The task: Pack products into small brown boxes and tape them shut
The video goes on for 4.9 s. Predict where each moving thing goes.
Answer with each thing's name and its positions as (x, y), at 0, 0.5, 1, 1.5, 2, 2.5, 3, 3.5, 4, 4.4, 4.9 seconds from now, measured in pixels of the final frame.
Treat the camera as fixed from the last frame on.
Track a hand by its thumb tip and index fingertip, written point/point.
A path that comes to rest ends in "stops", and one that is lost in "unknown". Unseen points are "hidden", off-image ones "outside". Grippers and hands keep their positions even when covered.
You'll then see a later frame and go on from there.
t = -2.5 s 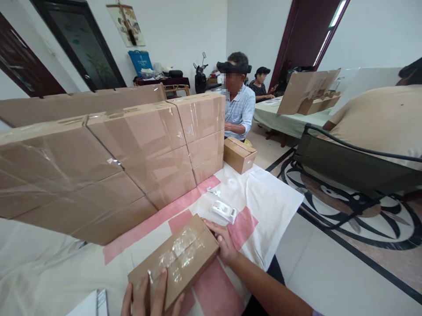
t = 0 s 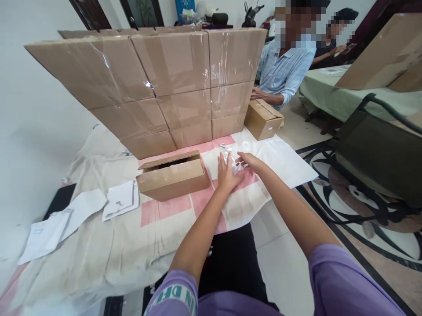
strip of clear tape: hidden hidden hidden hidden (243, 175) (212, 191) (139, 184) (162, 169) (169, 167) (173, 165) hidden
left hand: (243, 176)/(231, 154) (239, 172)/(224, 152) (239, 170)/(224, 153) (240, 170)/(226, 153) (235, 173)/(230, 163) (215, 204)/(218, 204) (146, 184)/(153, 183) (160, 169)/(162, 167) (164, 168)/(167, 167) (167, 164)/(169, 156) (166, 169)/(168, 156)
right hand: (237, 153)/(236, 162) (237, 157)/(238, 160) (240, 167)/(242, 170) (237, 169)/(243, 172) (246, 172)/(246, 178) (216, 205)/(216, 206) (188, 168)/(185, 149) (182, 167)/(180, 156) stops

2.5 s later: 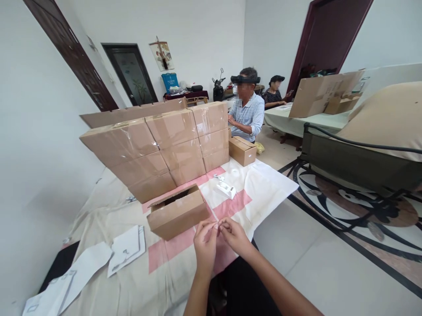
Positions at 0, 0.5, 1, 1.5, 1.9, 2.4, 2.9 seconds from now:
strip of clear tape: (213, 214) (154, 218) (169, 204) (174, 202) (176, 200) hidden hidden
left hand: (217, 225)/(219, 224) (160, 216)/(164, 215) (168, 203)/(168, 202) (170, 203)/(171, 203) (171, 199)/(172, 193) (170, 204)/(171, 192) (167, 202)/(163, 192)
right hand: (218, 226)/(218, 228) (190, 198)/(186, 184) (185, 199)/(181, 190) (184, 199)/(181, 191) (184, 200)/(181, 191) (185, 200)/(181, 192) (189, 199)/(185, 191)

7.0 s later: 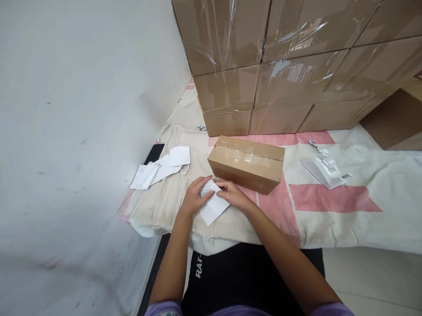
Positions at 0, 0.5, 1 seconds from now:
right hand: (216, 194)/(209, 194) (213, 191)/(203, 191) (214, 190)/(203, 188)

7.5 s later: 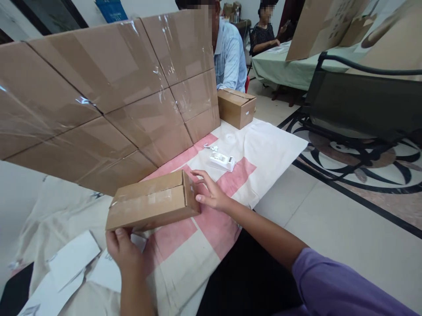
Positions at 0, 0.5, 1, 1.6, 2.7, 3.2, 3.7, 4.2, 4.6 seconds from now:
small brown cardboard box: (153, 202) (159, 200) (269, 124) (269, 123) (268, 122) (261, 120) (254, 117) (244, 115) (244, 114)
small brown cardboard box: (236, 108) (236, 108) (236, 108) (236, 108) (232, 106) (229, 102) (225, 98) stops
right hand: (195, 200)/(192, 172) (193, 213)/(197, 166) (274, 139)/(302, 119) (272, 139)/(298, 119) (272, 140)/(299, 118) unknown

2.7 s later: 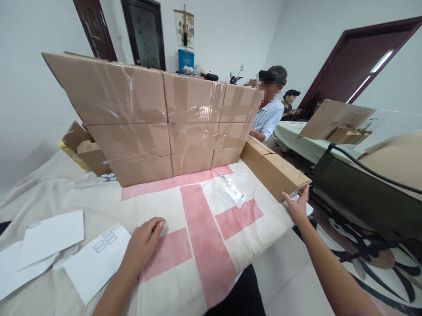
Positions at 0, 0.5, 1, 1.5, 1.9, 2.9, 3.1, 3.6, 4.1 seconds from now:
small brown cardboard box: (282, 177) (275, 173) (269, 168) (262, 163) (262, 163) (263, 166) (263, 167) (266, 168) (269, 170)
small brown cardboard box: (255, 153) (253, 149) (251, 145) stops
left hand: (163, 222)/(165, 223) (164, 223)/(166, 226) (164, 223)/(166, 225) (164, 223)/(165, 225) (164, 223)/(165, 225) (163, 224)/(166, 228) (162, 225)/(165, 230) stops

